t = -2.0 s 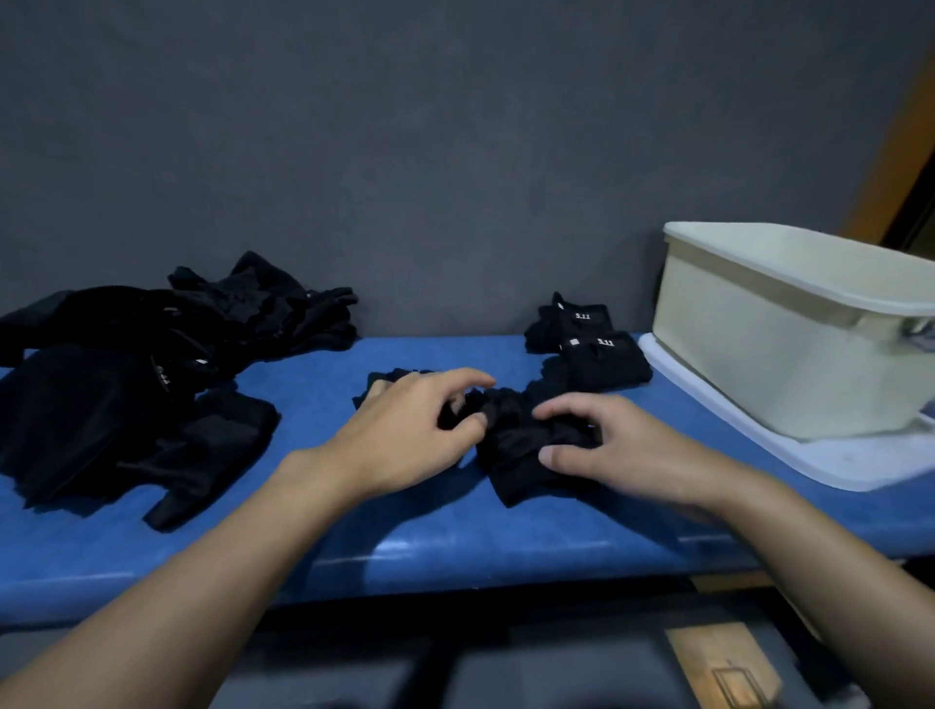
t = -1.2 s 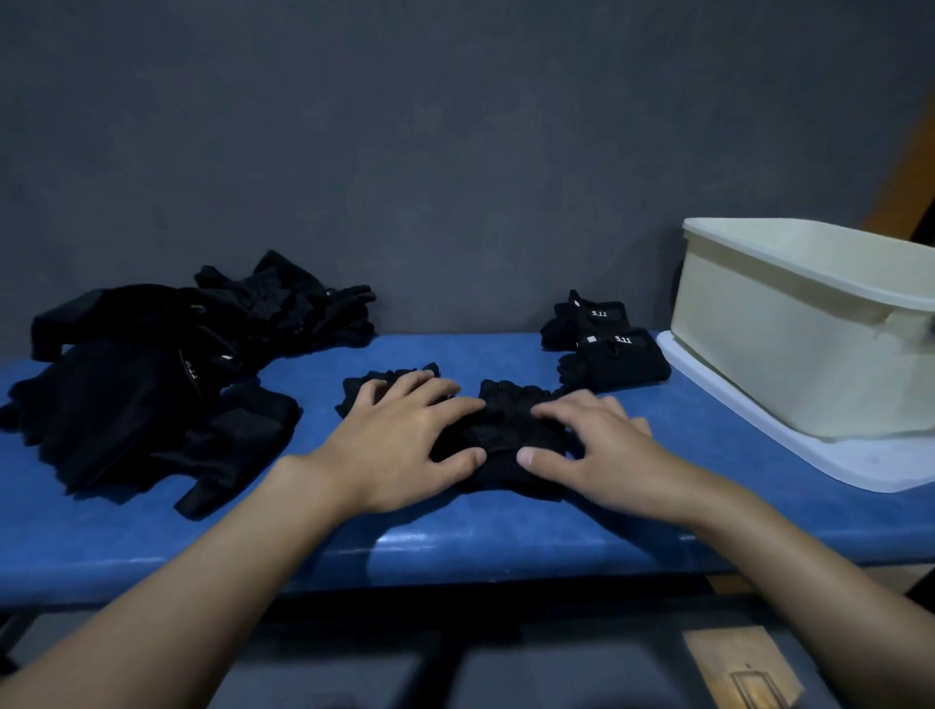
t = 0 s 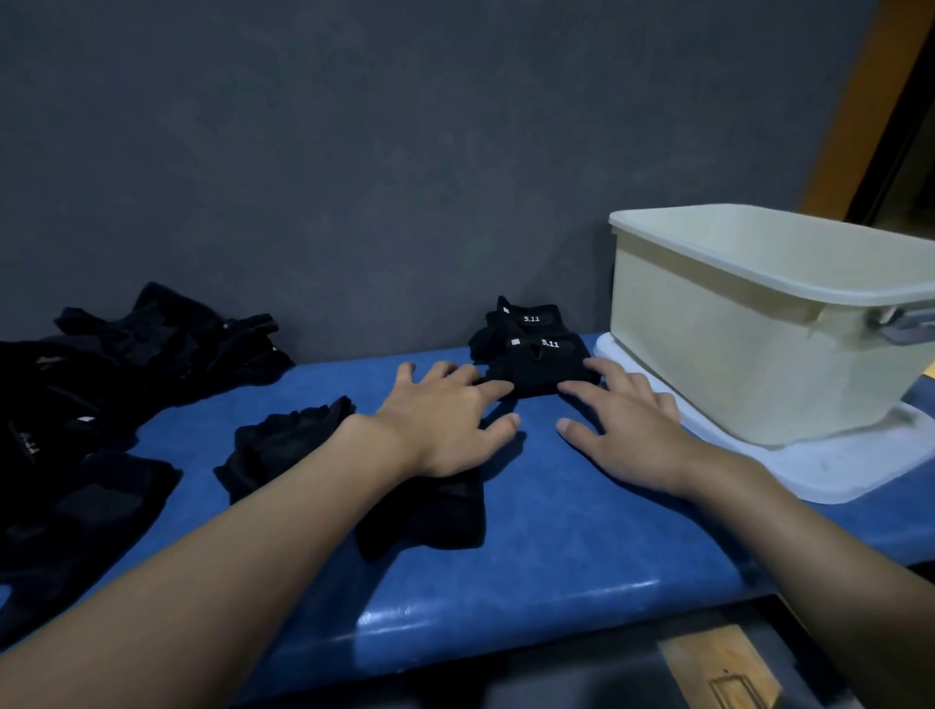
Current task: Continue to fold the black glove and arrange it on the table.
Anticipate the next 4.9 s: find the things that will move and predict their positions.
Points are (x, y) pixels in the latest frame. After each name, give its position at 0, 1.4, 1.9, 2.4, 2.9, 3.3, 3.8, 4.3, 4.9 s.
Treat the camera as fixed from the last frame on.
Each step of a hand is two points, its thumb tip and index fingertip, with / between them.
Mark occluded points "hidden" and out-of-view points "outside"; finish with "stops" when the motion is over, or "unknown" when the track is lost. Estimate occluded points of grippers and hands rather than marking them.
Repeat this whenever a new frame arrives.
black fingerless glove: (80, 526) (80, 526) (73, 527) (94, 476) (183, 456) (236, 439) (397, 417) (422, 450) (416, 458)
left hand: (517, 411)/(509, 376) outside/(36, 474) outside/(38, 488) (12, 476)/(3, 494) (98, 472)/(88, 387) (145, 371)/(137, 346) (321, 389)/(291, 334) (367, 410)/(352, 368) (325, 457)/(349, 414)
right hand: (554, 415)/(553, 377) (77, 542)/(57, 511) (77, 519)/(60, 530) (89, 437)/(56, 413) (185, 396)/(202, 365) (262, 392)/(274, 366) (426, 362)/(433, 365) (443, 430)/(456, 403) (440, 463)/(445, 432)

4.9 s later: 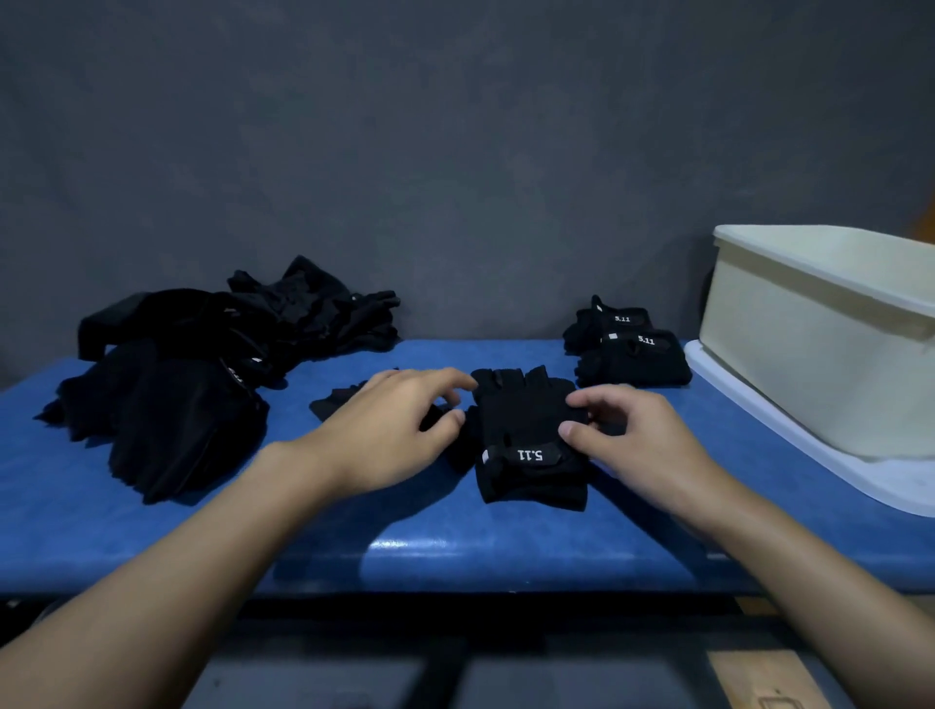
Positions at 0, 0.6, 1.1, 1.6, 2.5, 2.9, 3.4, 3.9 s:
black fingerless glove: (535, 488) (535, 488) (535, 488) (566, 480) (549, 478) stops
black fingerless glove: (526, 424) (553, 420) (550, 423) (571, 427) (545, 428) (548, 429) (542, 437) (554, 435)
left hand: (461, 409)/(477, 378) (466, 419)/(486, 378) (476, 423)/(505, 397) (556, 472)/(557, 424) (515, 448)/(531, 415) (529, 415)/(529, 385) (529, 456)/(515, 394) (536, 423)/(532, 396)
right hand: (556, 427)/(559, 403) (585, 434)/(592, 394) (572, 446)/(583, 438) (582, 489)/(580, 435) (571, 437)/(572, 420) (564, 422)/(562, 390) (560, 469)/(558, 413) (594, 438)/(589, 418)

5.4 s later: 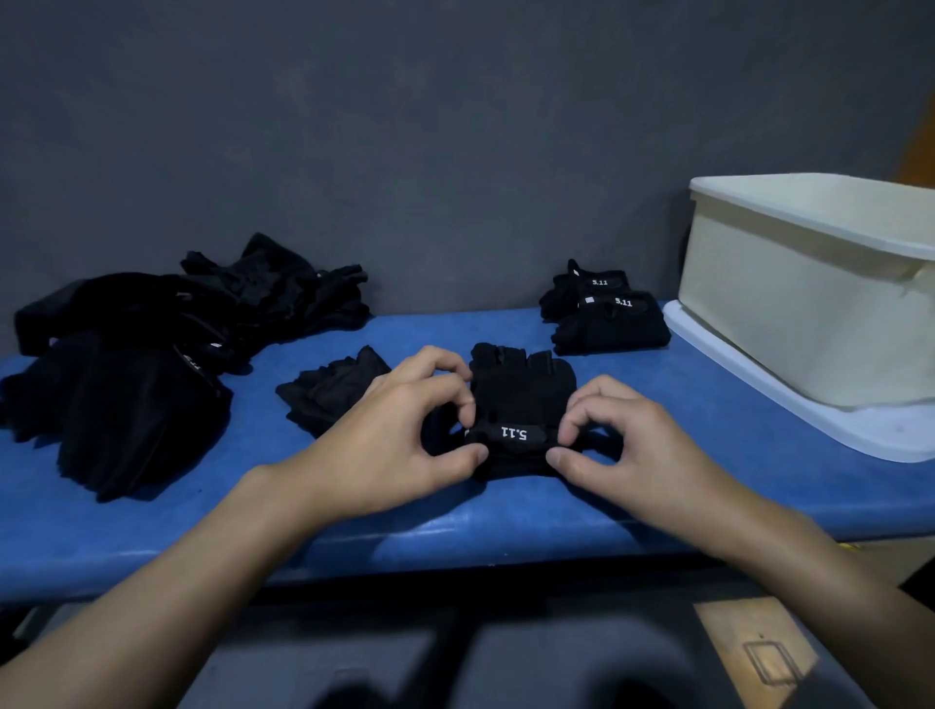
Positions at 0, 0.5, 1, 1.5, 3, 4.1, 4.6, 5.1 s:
black fingerless glove: (519, 450) (526, 451) (530, 453) (535, 462) (518, 460) (525, 453) (527, 440) (536, 421)
left hand: (487, 456)/(467, 432) (499, 454)/(468, 446) (494, 451)/(460, 462) (498, 421)/(488, 392) (452, 381)/(464, 386) (494, 426)/(507, 394) (501, 479)/(524, 388) (514, 402)/(503, 394)
right hand: (546, 455)/(559, 443) (557, 440)/(575, 443) (566, 446)/(588, 455) (576, 462)/(596, 465) (519, 430)/(503, 381) (557, 475)/(529, 432) (564, 432)/(551, 427) (557, 425)/(552, 407)

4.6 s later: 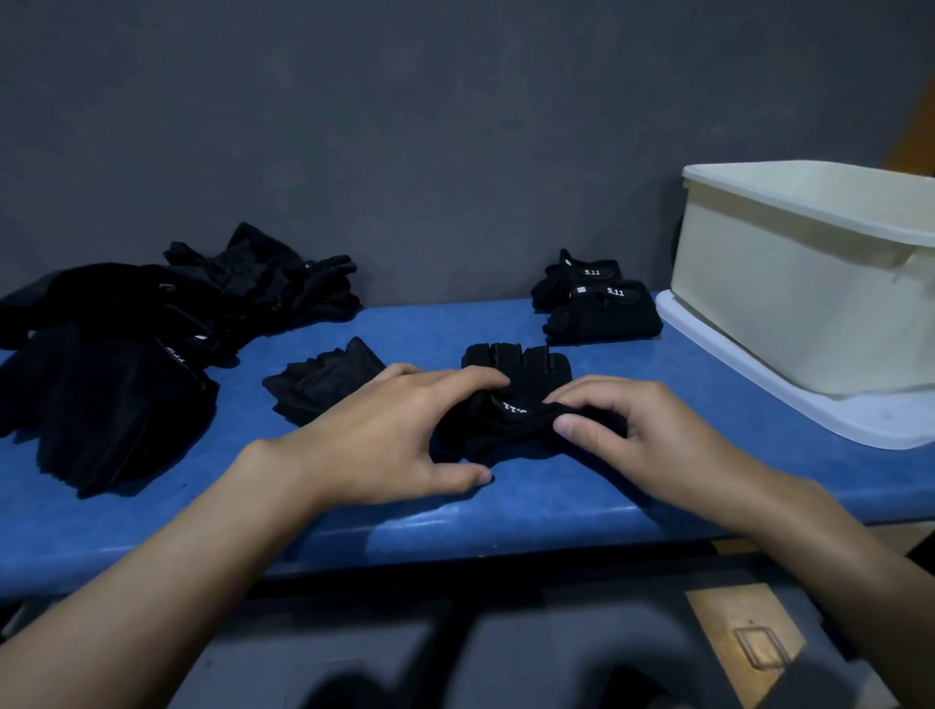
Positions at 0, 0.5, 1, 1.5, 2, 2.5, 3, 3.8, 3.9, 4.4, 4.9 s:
black fingerless glove: (517, 431) (526, 413) (518, 392) (522, 393) (517, 390) (522, 396) (612, 386) (618, 370) (617, 371) (612, 368) (614, 361)
black fingerless glove: (517, 386) (523, 381) (517, 363) (521, 369) (517, 368) (524, 373) (618, 365) (623, 355) (622, 356) (618, 351) (623, 344)
left hand: (491, 470)/(514, 378) (503, 393)/(492, 385) (489, 350)/(472, 349) (503, 366)/(503, 355) (497, 395)/(498, 363) (517, 403)/(515, 370) (619, 389)/(611, 362) (632, 369)/(614, 335) (631, 369)/(612, 337) (629, 370)/(615, 327) (632, 357)/(628, 317)
right hand: (554, 422)/(542, 417) (547, 416)/(542, 397) (530, 351)/(537, 364) (523, 371)/(527, 345) (528, 398)/(523, 356) (546, 403)/(539, 357) (645, 389)/(639, 344) (649, 369)/(645, 328) (649, 370)/(646, 328) (652, 375)/(651, 322) (658, 372)/(662, 316)

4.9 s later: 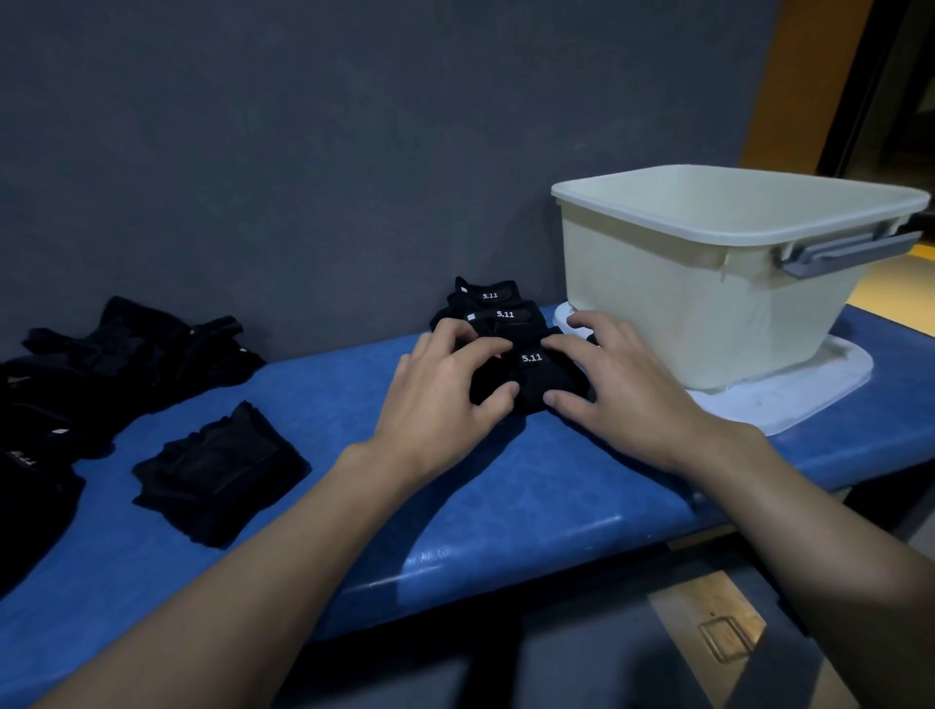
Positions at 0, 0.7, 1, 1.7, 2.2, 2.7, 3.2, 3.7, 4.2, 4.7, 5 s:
black fingerless glove: (221, 475) (221, 475) (221, 475) (221, 475) (230, 464) (175, 481) (176, 513) stops
black fingerless glove: (32, 519) (32, 519) (32, 519) (32, 519) (32, 519) (32, 519) (96, 502) (109, 496) (146, 507) (160, 504) (159, 507)
left hand: (513, 383)/(507, 342) (509, 385)/(490, 358) (508, 380)/(495, 349) (304, 425)/(305, 411) (183, 541)/(203, 487) outside/(22, 479) outside outside outside outside outside
right hand: (544, 393)/(543, 335) (534, 387)/(546, 344) (533, 385)/(545, 336) (363, 444)/(357, 397) (249, 492)/(247, 453) (123, 494)/(121, 476) outside outside outside/(1, 483) (4, 512)/(4, 475) (24, 482)/outside

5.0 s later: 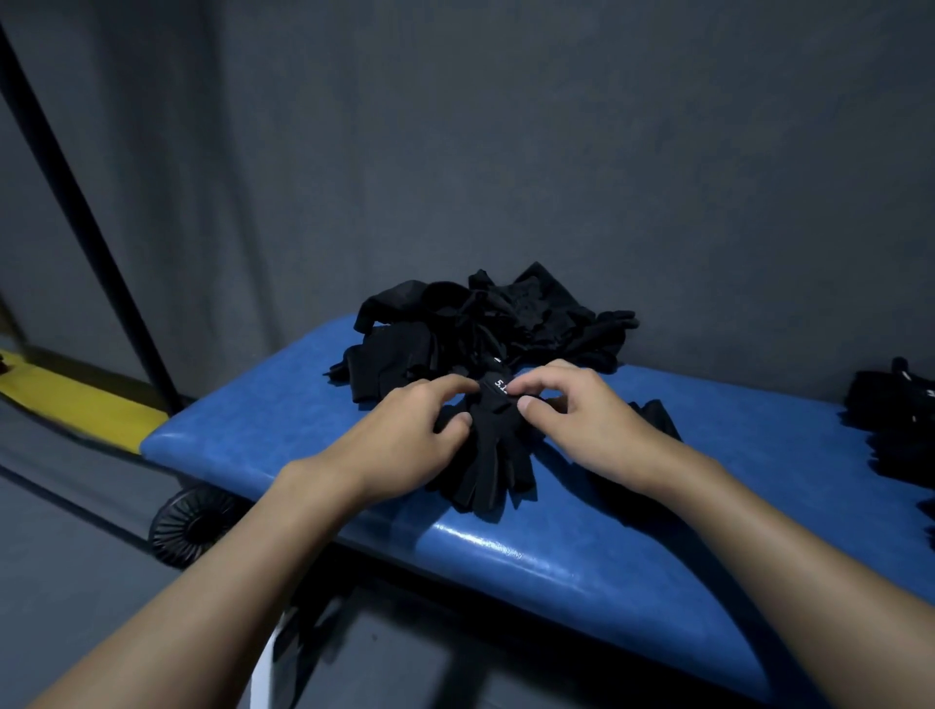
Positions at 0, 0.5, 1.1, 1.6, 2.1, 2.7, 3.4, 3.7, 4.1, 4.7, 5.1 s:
black fingerless glove: (489, 441) (512, 446) (542, 436) (534, 405) (593, 373) (623, 426) (612, 436) (615, 435) (612, 426) (610, 425) (620, 434)
left hand: (472, 409)/(483, 381) (484, 401)/(502, 408) (510, 413)/(515, 342) (542, 348)/(534, 293) (575, 363)/(547, 303) (591, 411)/(592, 327) (588, 431)/(585, 396) (573, 425)/(574, 402) (568, 396)/(579, 383) (564, 413)/(572, 395) (615, 425)/(614, 413)
right hand: (512, 397)/(497, 391) (565, 416)/(538, 405) (576, 376)/(568, 347) (579, 396)/(598, 371) (660, 367)/(648, 359) (676, 423)/(669, 401) (659, 441)/(654, 414) (651, 482)/(654, 435) (658, 473)/(641, 449) (642, 489)/(622, 453) (695, 461)/(673, 421)

